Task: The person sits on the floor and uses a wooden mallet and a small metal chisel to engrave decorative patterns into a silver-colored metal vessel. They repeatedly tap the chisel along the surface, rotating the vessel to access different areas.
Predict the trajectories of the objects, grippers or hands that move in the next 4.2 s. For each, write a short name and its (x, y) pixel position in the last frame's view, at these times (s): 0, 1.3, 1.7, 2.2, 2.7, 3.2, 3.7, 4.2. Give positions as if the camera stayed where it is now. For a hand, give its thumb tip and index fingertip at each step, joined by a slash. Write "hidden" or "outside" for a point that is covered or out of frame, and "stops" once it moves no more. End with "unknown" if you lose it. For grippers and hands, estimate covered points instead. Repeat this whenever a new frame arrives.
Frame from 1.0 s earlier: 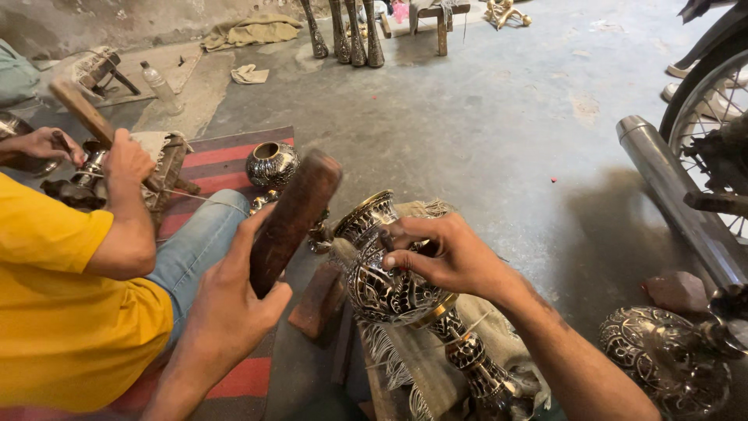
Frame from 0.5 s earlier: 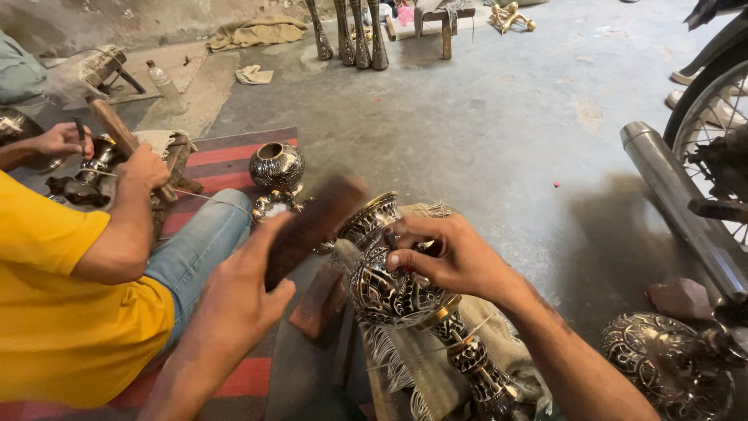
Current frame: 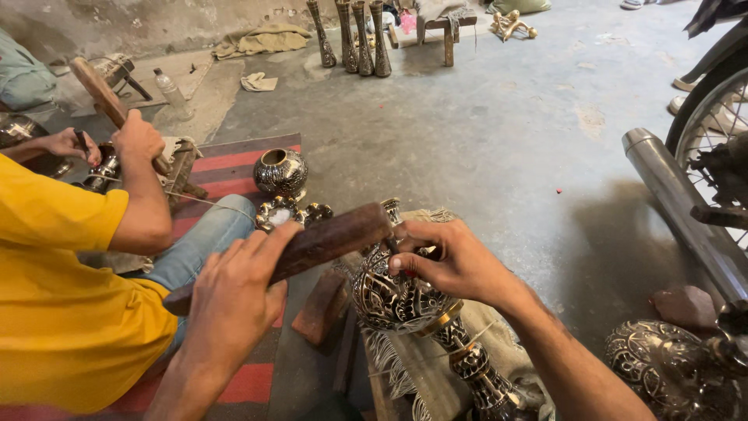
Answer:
dark wooden mallet stick: (302, 250) (298, 261) (292, 238) (312, 243) (317, 235) (315, 217) (323, 228) (318, 210)
small metal chisel: (394, 247) (397, 246) (399, 236) (398, 241) (399, 232) stops
left hand: (288, 286)/(292, 219) (283, 291)/(296, 221) (284, 290)/(271, 220) (296, 274)/(310, 202) (297, 273)/(310, 204) (294, 268)/(295, 197) (298, 266)/(304, 203) (302, 261)/(311, 195)
right hand: (394, 264)/(387, 247) (396, 260)/(397, 257) (396, 247)/(386, 238) (398, 256)/(401, 256) (397, 250)/(396, 249) (396, 251)/(395, 243) (398, 250)/(400, 249) (399, 247)/(396, 242)

